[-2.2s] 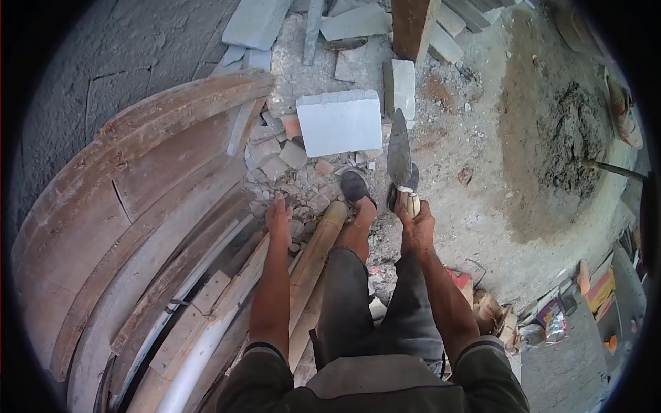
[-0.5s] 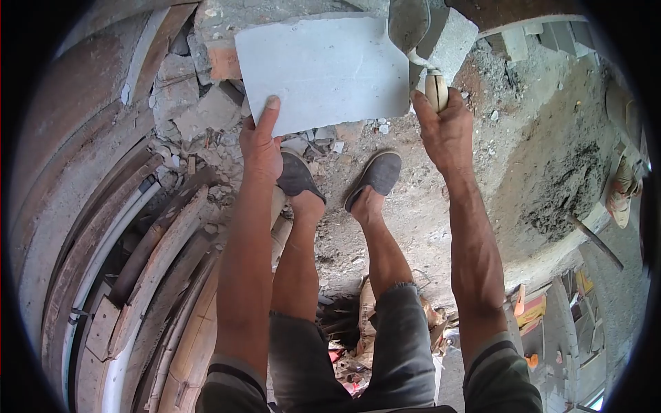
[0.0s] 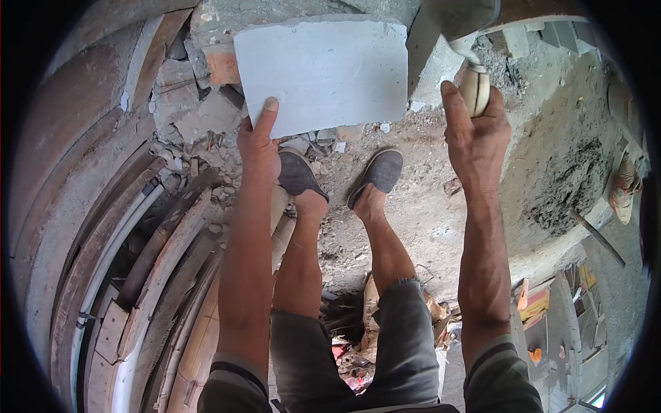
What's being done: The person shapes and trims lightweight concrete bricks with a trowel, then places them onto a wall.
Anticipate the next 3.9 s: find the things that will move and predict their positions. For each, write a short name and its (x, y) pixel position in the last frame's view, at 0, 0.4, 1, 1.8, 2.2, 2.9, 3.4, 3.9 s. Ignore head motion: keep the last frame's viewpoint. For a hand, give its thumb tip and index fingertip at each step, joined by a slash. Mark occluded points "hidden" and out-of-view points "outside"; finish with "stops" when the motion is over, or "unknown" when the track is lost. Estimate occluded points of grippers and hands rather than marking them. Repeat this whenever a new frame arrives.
white lightweight concrete brick: (322, 75) (325, 72) (327, 71) (337, 72) (343, 76) (341, 79) (341, 79) (345, 84)
metal trowel with pale handle: (463, 31) (477, 29) (433, 33) (398, 61) (401, 63) (406, 67) (389, 91) (432, 102)
right hand: (446, 84)/(456, 94) (436, 79)/(447, 86) (426, 86)/(440, 95) (410, 110)/(425, 115) (415, 115)/(431, 119) (412, 125)/(428, 129) (398, 139)/(411, 140) (417, 149)/(426, 154)

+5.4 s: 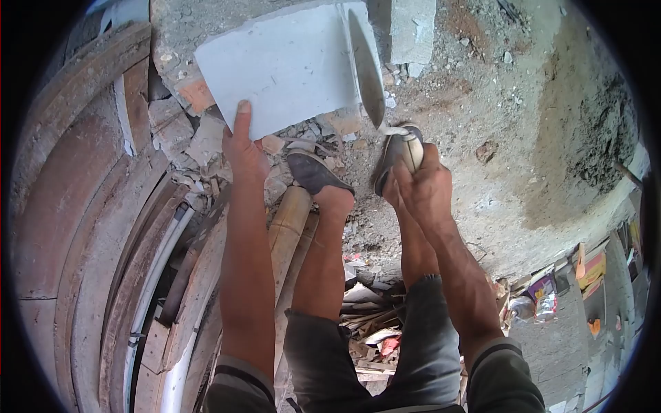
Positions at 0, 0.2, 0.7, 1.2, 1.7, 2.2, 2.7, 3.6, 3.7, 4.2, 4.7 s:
metal trowel with pale handle: (373, 95) (371, 102) (406, 103) (375, 101) (485, 184) (477, 86) hidden (514, 78) (386, 90) (459, 53) (493, 50)
left hand: (241, 101)/(239, 96) (242, 104)/(242, 95) (240, 102)/(241, 98) (242, 98)/(243, 95) (221, 99)/(248, 113) (186, 104)/(199, 99) (200, 78)/(176, 89) (200, 100)/(178, 100) (210, 105)/(184, 107) (200, 98)/(180, 98) (197, 98)/(177, 95)
right hand: (394, 157)/(414, 151) (393, 158)/(412, 152) (392, 166)/(412, 158) (392, 161)/(411, 153) (458, 257)/(464, 261) (451, 167)/(465, 157) (500, 97)/(501, 87) (469, 153)/(470, 137) (418, 147)/(433, 133) (455, 154)/(464, 134) (458, 130)/(461, 117)

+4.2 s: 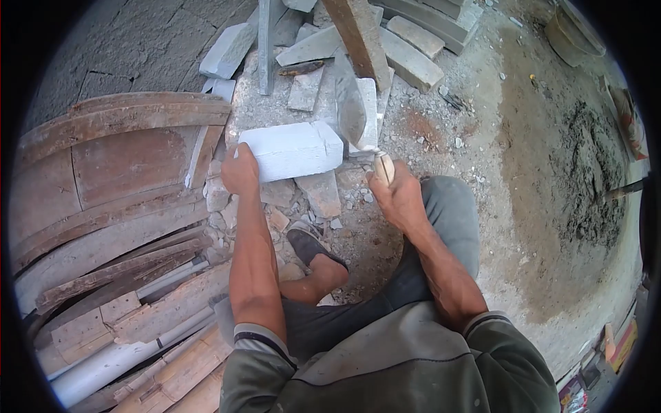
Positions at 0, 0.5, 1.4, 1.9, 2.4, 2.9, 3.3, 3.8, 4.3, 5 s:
white lightweight concrete brick: (290, 151) (289, 151) (289, 152) (288, 153) (288, 155) (288, 157) (289, 158) (288, 158) (296, 155) (281, 132)
metal trowel with pale handle: (354, 119) (381, 113) (336, 112) (331, 142) (337, 121) (326, 136) (324, 133) (332, 94) (360, 117) (341, 132)
left hand: (243, 148)/(234, 149) (242, 147)/(233, 146) (243, 149)/(234, 148) (243, 152)/(235, 149) (243, 157)/(236, 151) (243, 160)/(236, 153) (245, 162)/(237, 153) (244, 162)/(237, 155) (251, 152)/(239, 149) (270, 153)/(263, 108)
right hand: (369, 181)/(383, 176) (368, 166)/(381, 167) (350, 170)/(367, 162) (347, 181)/(366, 174) (353, 159)/(372, 159) (351, 148)/(371, 151) (343, 165)/(358, 161) (341, 137)/(361, 132) (366, 165)/(380, 171) (356, 173)/(370, 167)

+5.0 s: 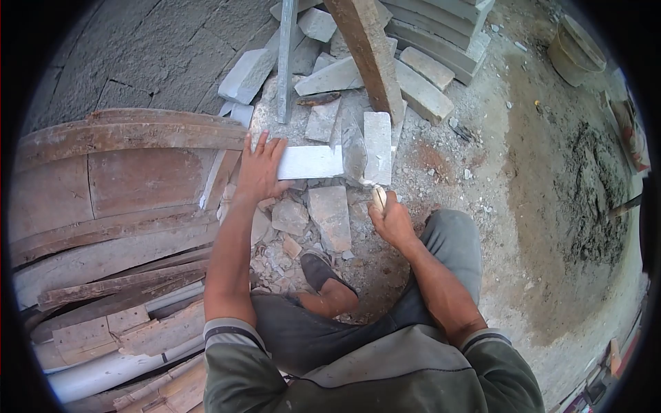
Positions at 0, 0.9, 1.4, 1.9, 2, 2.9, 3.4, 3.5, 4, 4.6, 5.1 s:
white lightweight concrete brick: (299, 162) (266, 197) (271, 201) (277, 195) (279, 200) (276, 204) (275, 203) (276, 204) (277, 200) stops
metal trowel with pale handle: (357, 165) (325, 159) (279, 134) (363, 84) (320, 157) (316, 177) (346, 102) (335, 151) (315, 189) (319, 164) (319, 173)
left hand: (288, 182)/(283, 138) (276, 214)/(253, 182) (283, 214)/(261, 189) (286, 209)/(268, 182) (288, 215)/(268, 186) (283, 222)/(268, 189) (281, 221)/(265, 188) (280, 221)/(266, 188) (276, 218)/(266, 186) (271, 217)/(262, 182) (277, 215)/(266, 179)
right hand: (371, 205)/(384, 200) (358, 208)/(368, 191) (327, 196)/(339, 172) (367, 170)/(371, 161) (364, 185)/(366, 177) (354, 216)/(366, 200) (357, 194)/(367, 179) (353, 212)/(362, 196) (348, 226)/(360, 210) (348, 202)/(359, 187) (349, 213)/(361, 197)

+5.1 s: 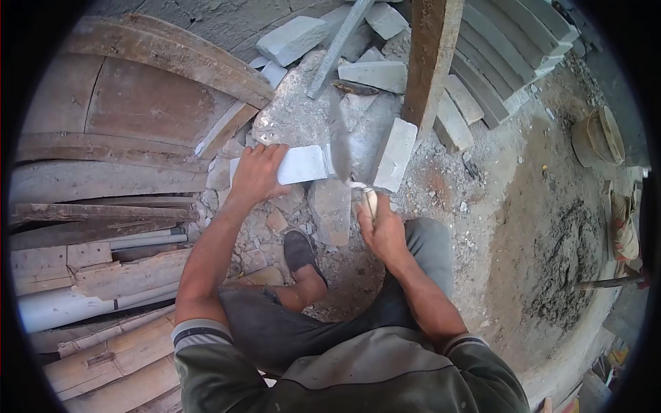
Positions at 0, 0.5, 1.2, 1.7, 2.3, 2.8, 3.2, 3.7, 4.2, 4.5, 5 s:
metal trowel with pale handle: (343, 160) (335, 167) (349, 178) (347, 166) (343, 155) (360, 149) (346, 160) (386, 123) (409, 118) (377, 108) (384, 125)
right hand: (360, 208)/(374, 196) (359, 209)/(374, 203) (356, 206)/(365, 197) (354, 209)/(362, 201) (353, 210)/(363, 196) (361, 214)/(375, 198) (358, 213)/(373, 201) (374, 198)/(388, 187) (380, 176)/(394, 169) (367, 181)/(380, 175) (373, 185)/(386, 180)

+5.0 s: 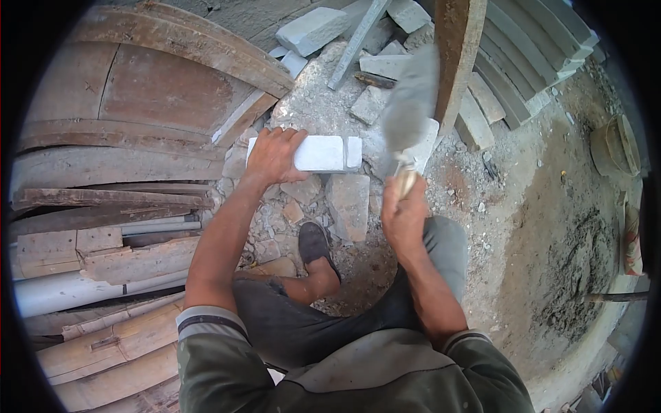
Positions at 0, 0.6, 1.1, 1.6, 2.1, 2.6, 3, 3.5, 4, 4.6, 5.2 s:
white lightweight concrete brick: (306, 153) (306, 153) (316, 183) (309, 165) (331, 160) (328, 160) (325, 161) (321, 163) (316, 165) stops
metal trowel with pale handle: (407, 119) (362, 152) (370, 166) (387, 179) (391, 169) (385, 168) (384, 169) (384, 173) (379, 173) (376, 179) (390, 156)
left hand: (300, 175)/(304, 134) (298, 173)/(302, 133) (303, 191)/(301, 152) (294, 157)/(287, 128) (323, 152)/(300, 120) (329, 154)/(310, 127) (325, 155)/(309, 126) (319, 157)/(307, 125) (321, 158)/(307, 126) (329, 161)/(310, 128) (312, 159)/(295, 136)
right hand: (393, 179)/(406, 175) (372, 203)/(388, 195) (390, 216)/(403, 203) (386, 211)/(398, 204) (391, 206)/(400, 202) (390, 210)/(399, 208) (392, 206)/(402, 206) (393, 209)/(404, 207) (389, 209)/(399, 208) (384, 210)/(397, 209) (387, 202)/(394, 200)

